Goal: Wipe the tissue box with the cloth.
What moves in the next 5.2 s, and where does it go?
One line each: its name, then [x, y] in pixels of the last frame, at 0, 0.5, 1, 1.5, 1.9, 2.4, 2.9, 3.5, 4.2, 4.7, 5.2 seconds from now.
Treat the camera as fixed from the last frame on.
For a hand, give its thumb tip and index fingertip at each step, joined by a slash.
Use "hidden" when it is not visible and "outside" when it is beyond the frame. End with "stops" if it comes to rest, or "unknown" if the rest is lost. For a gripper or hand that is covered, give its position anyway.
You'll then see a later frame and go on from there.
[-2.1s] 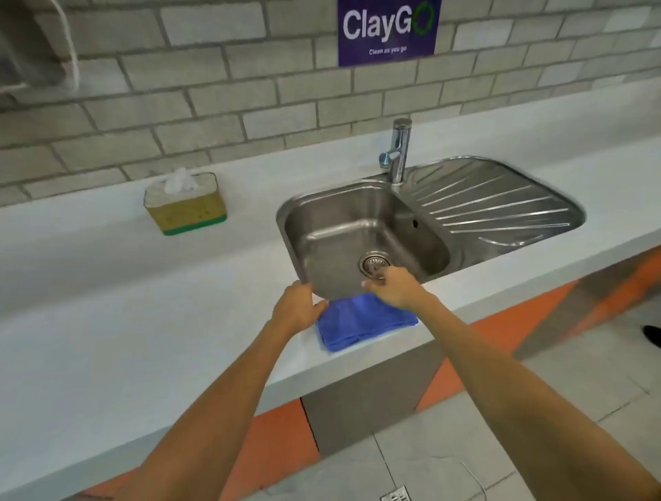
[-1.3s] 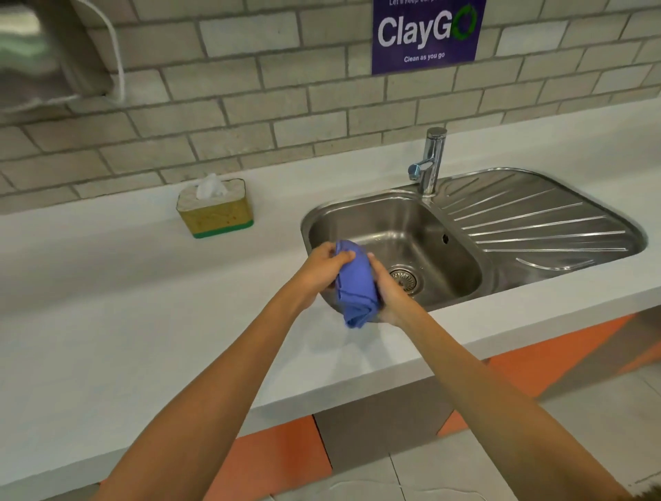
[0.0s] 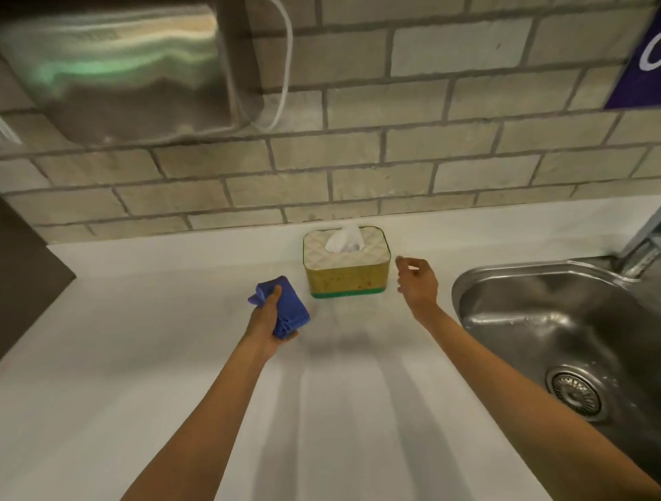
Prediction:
blue cloth: [284, 305] [293, 268] [300, 305] [315, 358] [320, 345] [343, 325] [345, 320] [363, 330] [391, 339] [414, 341] [407, 347]
yellow and green tissue box: [347, 262] [347, 262] [364, 308] [386, 359] [385, 353] [390, 342] [391, 340] [392, 340] [377, 336] [369, 331] [368, 329]
left hand: [280, 289]/[287, 297] [305, 258]/[304, 267] [310, 292]/[312, 313] [321, 323]/[316, 355] [326, 315]/[323, 351] [361, 327]/[323, 294] [343, 310]/[324, 302] [401, 332]/[367, 304] [413, 341]/[389, 310] [445, 344]/[412, 315] [440, 351]/[406, 322]
right hand: [397, 255]/[401, 262] [381, 255]/[375, 253] [404, 298]/[409, 295] [432, 332]/[440, 323] [423, 321]/[427, 298] [413, 306]/[416, 293] [410, 306]/[413, 292] [410, 305]/[409, 313] [410, 304]/[407, 306] [411, 302]/[410, 302] [408, 303]/[410, 301]

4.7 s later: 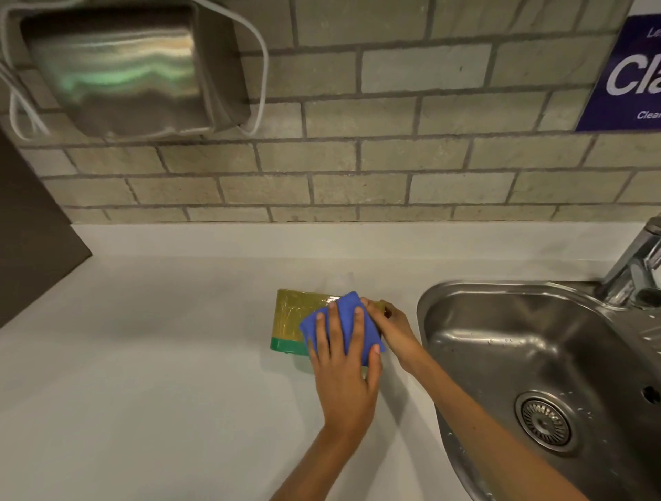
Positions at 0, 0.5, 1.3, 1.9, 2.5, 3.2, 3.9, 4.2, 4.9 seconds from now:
blue cloth: [342, 327] [335, 332] [280, 320] [306, 343] [334, 334] [264, 344] [250, 340] [256, 376] [268, 345]
yellow and green tissue box: [324, 324] [322, 321] [328, 324] [325, 320] [320, 317] [305, 324] [305, 327] [305, 328] [330, 334]
left hand: [370, 333]/[351, 307] [365, 340]/[346, 314] [302, 323]/[278, 303] [325, 354]/[309, 319] [364, 346]/[338, 316] [280, 330]/[261, 322] [244, 321]/[243, 309] [243, 353]/[237, 341] [274, 317]/[275, 319]
right hand: [359, 298]/[369, 303] [354, 297]/[369, 302] [351, 304]/[377, 298] [352, 302]/[378, 297] [345, 313]/[366, 306] [322, 355]/[339, 318] [349, 336]/[337, 341] [370, 291]/[367, 292] [374, 320]/[377, 317]

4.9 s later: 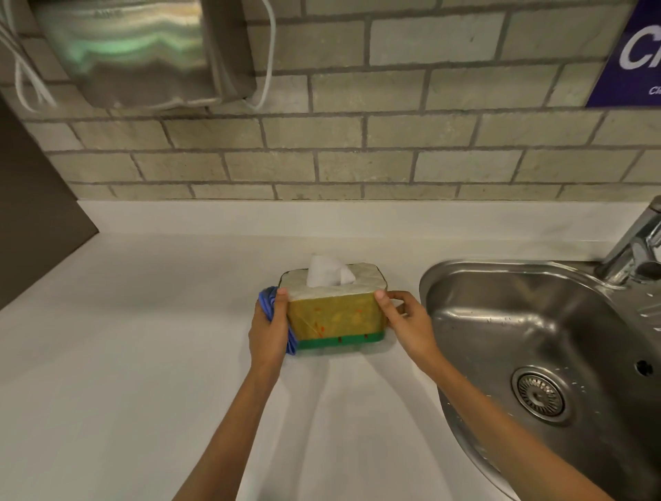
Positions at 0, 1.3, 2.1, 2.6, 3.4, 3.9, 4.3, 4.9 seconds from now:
blue cloth: [275, 315] [318, 285] [323, 280] [326, 290] [363, 282] [358, 289] [364, 284] [315, 274]
yellow and green tissue box: [335, 306] [349, 290] [347, 290] [350, 291] [343, 280] stops
left hand: [281, 288]/[281, 291] [349, 295]/[339, 274] [356, 287]/[345, 265] [353, 301]/[347, 276] [390, 292]/[384, 265] [382, 301]/[376, 275] [394, 300]/[387, 272] [339, 276]/[321, 257]
right hand: [378, 292]/[381, 291] [378, 264]/[362, 277] [375, 265]/[368, 279] [384, 267]/[375, 278] [391, 265]/[373, 275] [387, 265]/[379, 282] [389, 268]/[380, 284] [366, 269]/[381, 274]

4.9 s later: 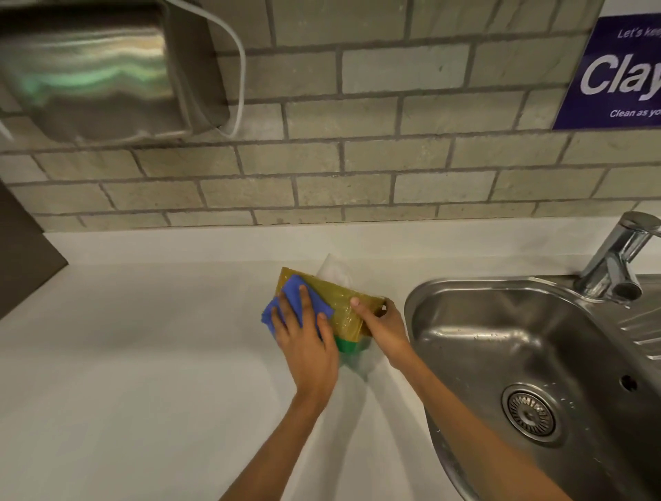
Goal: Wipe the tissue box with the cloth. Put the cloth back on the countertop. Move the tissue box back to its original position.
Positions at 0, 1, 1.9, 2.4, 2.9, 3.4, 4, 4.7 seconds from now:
blue cloth: [295, 307] [255, 339] [260, 371] [278, 412] [395, 492] outside outside outside
yellow and green tissue box: [330, 309] [300, 320] stops
left hand: [320, 309]/[302, 288] [267, 318]/[254, 326] [239, 355]/[251, 351] [237, 377]/[251, 375] [339, 440]/[340, 460] outside outside [269, 385]/[279, 388]
right hand: [349, 298]/[365, 300] [308, 352]/[331, 323] [259, 390]/[291, 351] [318, 389]/[318, 397] [451, 479]/[448, 460] outside outside [374, 346]/[376, 352]

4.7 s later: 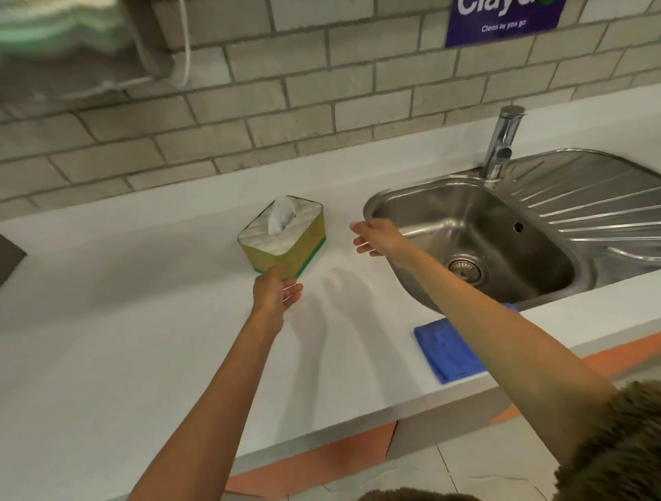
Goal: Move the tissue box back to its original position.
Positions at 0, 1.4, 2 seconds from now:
yellow and green tissue box: [283, 239] [274, 203] [272, 196]
left hand: [280, 270]/[287, 272] [236, 194]/[243, 202] [234, 190]/[238, 197]
right hand: [350, 222]/[351, 232] [294, 200]/[304, 196] [290, 192]/[301, 189]

